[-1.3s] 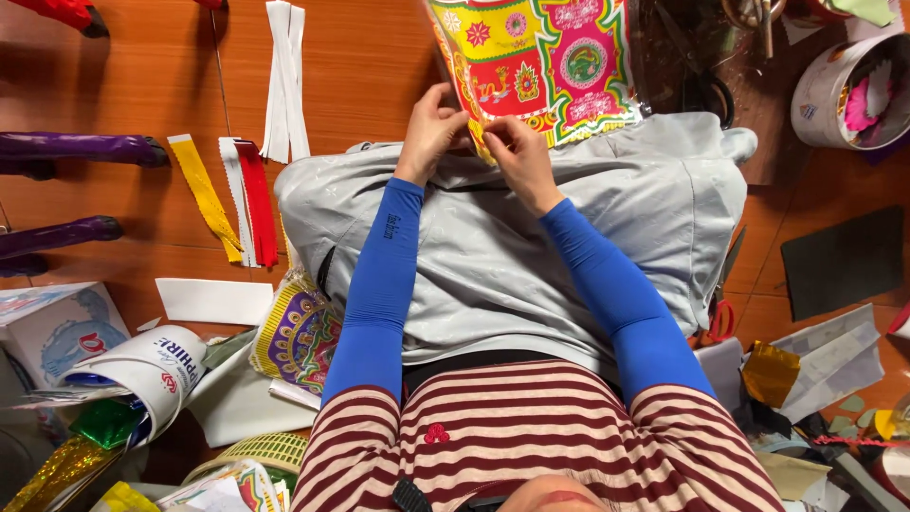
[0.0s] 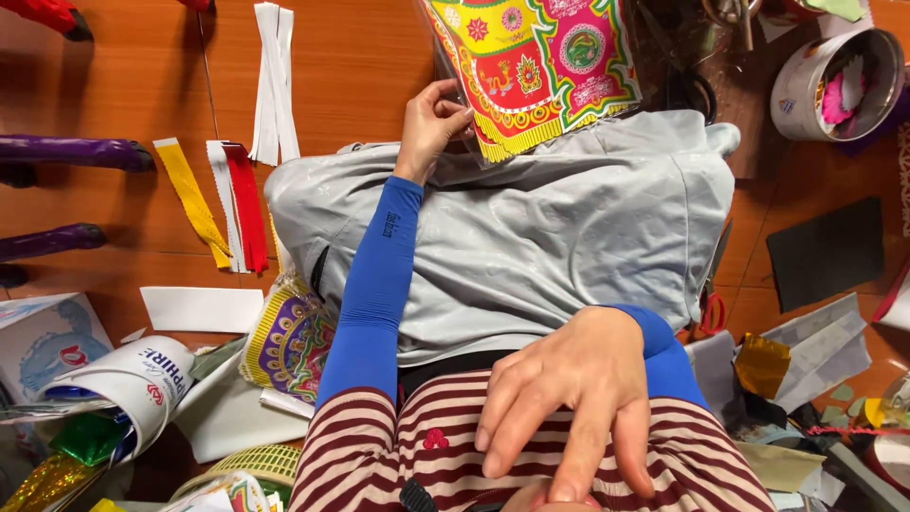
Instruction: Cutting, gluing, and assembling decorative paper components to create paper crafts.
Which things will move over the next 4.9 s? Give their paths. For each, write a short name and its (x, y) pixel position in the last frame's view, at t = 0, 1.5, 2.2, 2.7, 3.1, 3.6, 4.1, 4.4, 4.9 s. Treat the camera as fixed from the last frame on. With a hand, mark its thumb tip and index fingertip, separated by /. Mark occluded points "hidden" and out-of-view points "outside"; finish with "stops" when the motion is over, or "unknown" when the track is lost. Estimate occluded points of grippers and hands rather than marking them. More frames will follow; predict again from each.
clear plastic bag of printed paper decorations: (537, 71) (545, 73) (544, 73) (554, 81) (561, 86) (580, 91) (539, 85) (543, 90) (554, 85)
shaped printed paper sheet with white back: hidden hidden hidden (495, 90) (501, 90) (469, 92) (785, 166) (771, 226) (763, 235)
left hand: (471, 107)/(465, 83) (478, 120)/(470, 82) (476, 122)/(475, 83) (475, 121)/(472, 81) (480, 111)/(470, 82) (468, 109)/(466, 89) (481, 109)/(474, 86) (485, 112)/(479, 86) (490, 107)/(482, 77)
right hand: (655, 488)/(571, 492) (496, 134)/(503, 134) (494, 129)/(500, 120) (495, 130)/(493, 103) (493, 134)/(508, 132) (453, 199)/(460, 189) (843, 236)/(837, 241) (780, 309)/(791, 314) (590, 170)/(593, 151)

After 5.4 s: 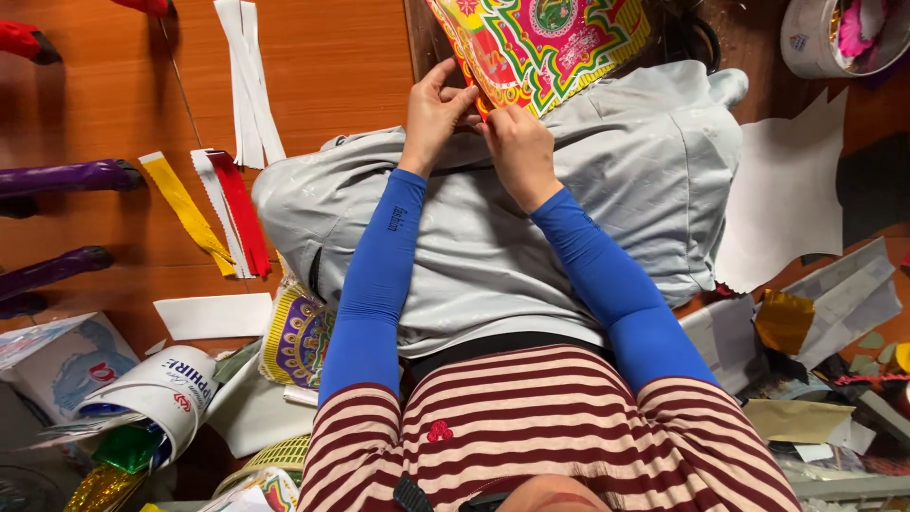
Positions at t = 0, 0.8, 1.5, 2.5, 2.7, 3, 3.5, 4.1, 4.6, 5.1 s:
left hand: (473, 85)/(462, 56) (474, 84)/(475, 73) (475, 86)/(479, 72) (482, 94)/(473, 78) (482, 92)/(475, 79) (483, 91)/(476, 74) (482, 87)/(477, 76) (487, 94)/(481, 64) (478, 104)/(483, 64) (484, 90)/(479, 83)
right hand: (483, 123)/(492, 124) (490, 120)/(507, 119) (493, 120)/(493, 114) (502, 122)/(507, 121) (505, 115)/(509, 119) (507, 114)/(514, 115) (509, 111)/(508, 93) (508, 107)/(511, 98) (500, 109)/(504, 109) (498, 110)/(511, 113)

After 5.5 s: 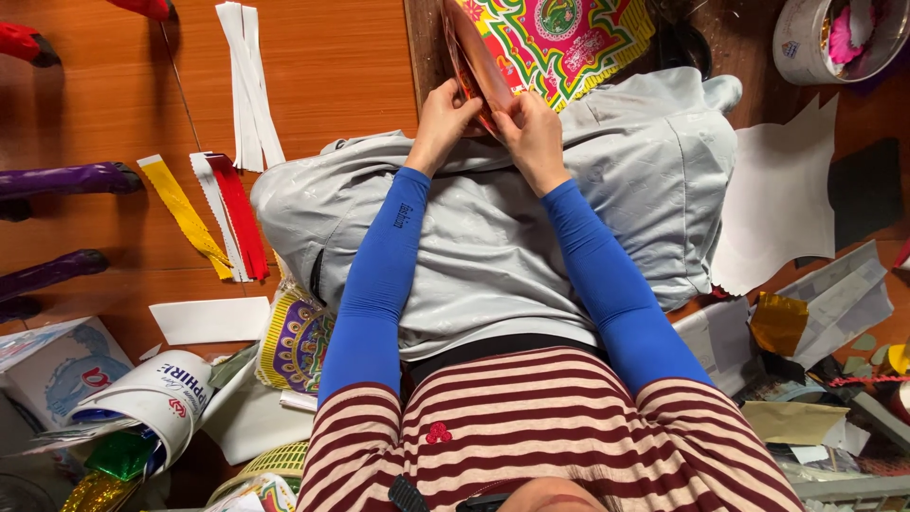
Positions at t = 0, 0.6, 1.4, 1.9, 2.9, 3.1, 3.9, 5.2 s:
clear plastic bag of printed paper decorations: (549, 51) (545, 50) outside (486, 41) (551, 36) (557, 28) outside outside
red rectangular paper with yellow fringe: (479, 64) (471, 69) (585, 68) outside outside stops
left hand: (479, 98)/(479, 89) (474, 104)/(479, 93) (481, 91)/(481, 78) (466, 92)/(462, 76) (471, 86)/(453, 89) (472, 83)/(459, 80) (506, 11)/(507, 4) outside
right hand: (496, 114)/(512, 114) (497, 112)/(502, 112) (828, 122)/outside outside (487, 107)/(492, 100) (484, 100)/(489, 97) (540, 49)/(559, 20) (541, 56)/(548, 40)

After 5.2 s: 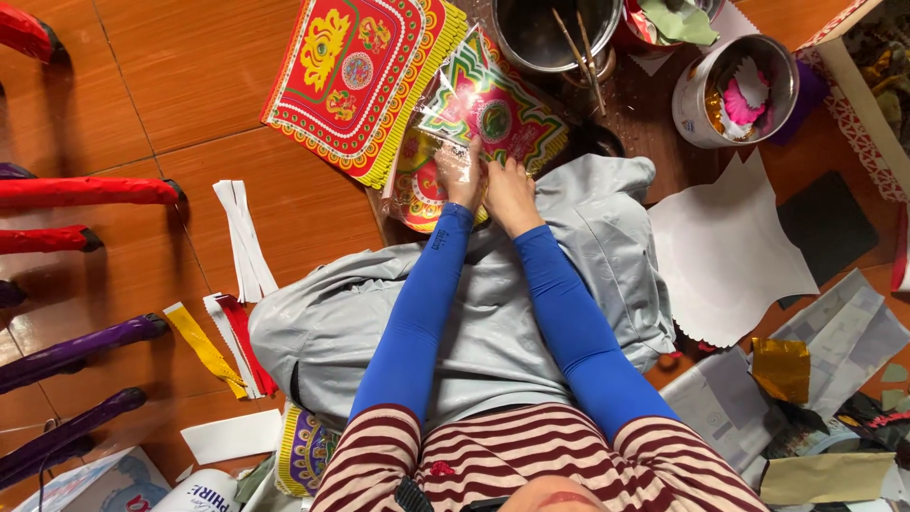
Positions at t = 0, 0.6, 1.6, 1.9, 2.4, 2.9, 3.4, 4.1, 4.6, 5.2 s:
clear plastic bag of printed paper decorations: (476, 135) (478, 137) (465, 174) (504, 187) (459, 220) (290, 455) (290, 455) hidden hidden hidden
red rectangular paper with yellow fringe: (361, 78) (361, 78) (361, 78) (361, 78) (361, 78) (396, 86) (362, 92) (452, 142) (459, 137) (466, 161)
pink and green pointed paper cutout: (493, 117) (497, 117) (364, 265) (464, 256) (770, 216) (741, 242) stops
bunch of long white paper strips: (243, 240) (243, 240) (243, 240) (243, 240) (243, 240) (243, 240) (243, 240) (243, 240) (243, 240) (260, 294)
left hand: (480, 136)/(473, 140) (488, 141)/(488, 153) (367, 300)/(361, 300) (434, 292)/(442, 275) (382, 222)/(364, 222) (357, 164)/(342, 170) (287, 118)/(264, 108) (390, 210)/(370, 189) (408, 205)/(384, 194) (301, 266)/(284, 264)
right hand: (489, 182)/(493, 168) (491, 189)/(495, 170) (455, 204)/(472, 217) (537, 235)/(499, 229) (771, 241)/(759, 229) (486, 318)/(478, 292) (450, 296)/(437, 264) (532, 116)/(533, 82) (556, 115)/(564, 95) (527, 175)/(537, 144)

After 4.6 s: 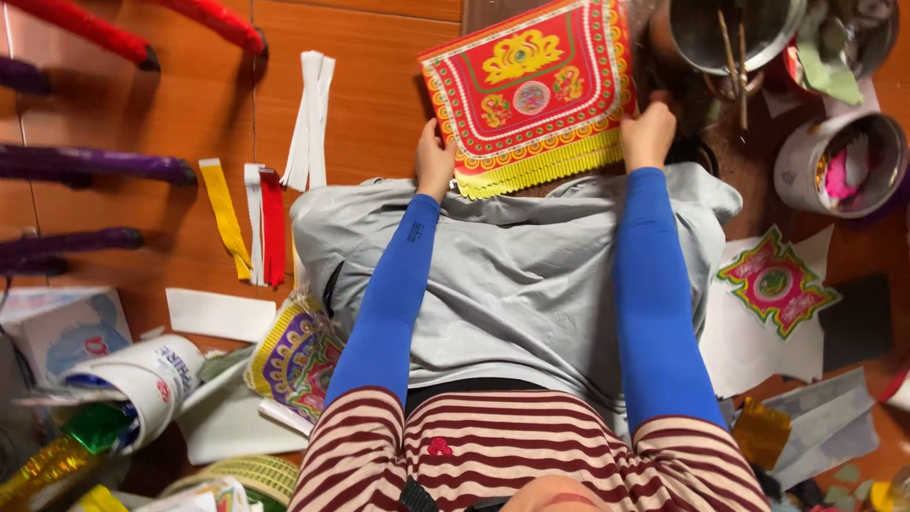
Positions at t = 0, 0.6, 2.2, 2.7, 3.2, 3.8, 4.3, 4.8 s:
red rectangular paper with yellow fringe: (529, 97) (533, 119) (519, 120) stops
bunch of long white paper strips: (310, 121) (275, 157) (268, 161) stops
red paper horse: (149, 21) hidden hidden hidden (305, 21) outside outside outside
left hand: (455, 139)/(436, 117) (325, 150)/(308, 140) unknown
right hand: (633, 114)/(649, 98) (591, 154)/(615, 127) (439, 265)/(447, 256) (444, 250)/(453, 243) (552, 62)/outside (573, 62)/(610, 30) (583, 60)/(616, 26) (723, 95)/(722, 97)

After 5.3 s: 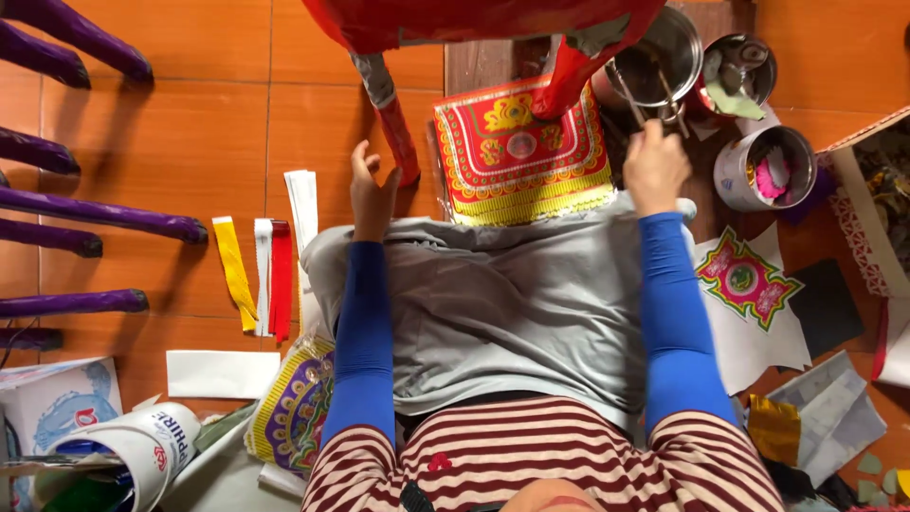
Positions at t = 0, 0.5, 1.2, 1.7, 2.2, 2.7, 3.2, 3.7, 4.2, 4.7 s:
red paper horse: (481, 20) outside outside outside outside outside outside (437, 2) (448, 12) (456, 9)
thin wooden glue brush: (627, 97) (610, 135) outside outside outside (471, 132) (427, 88) (656, 52) (414, 97) (501, 65)
left hand: (399, 169)/(366, 142) (408, 167)/(378, 134) (402, 160)/(384, 144) (399, 163)/(381, 149) (400, 161)/(380, 147) (401, 159)/(378, 141) (393, 161)/(371, 142) stops
right hand: (640, 137)/(646, 130) (609, 159)/(598, 162) (498, 106)/(494, 54) (422, 64)/outside (426, 69)/(410, 12) (496, 188)/(494, 177) (465, 144)/(461, 131) (635, 107)/(639, 94) (422, 144)/(426, 133) (487, 130)/(488, 123)

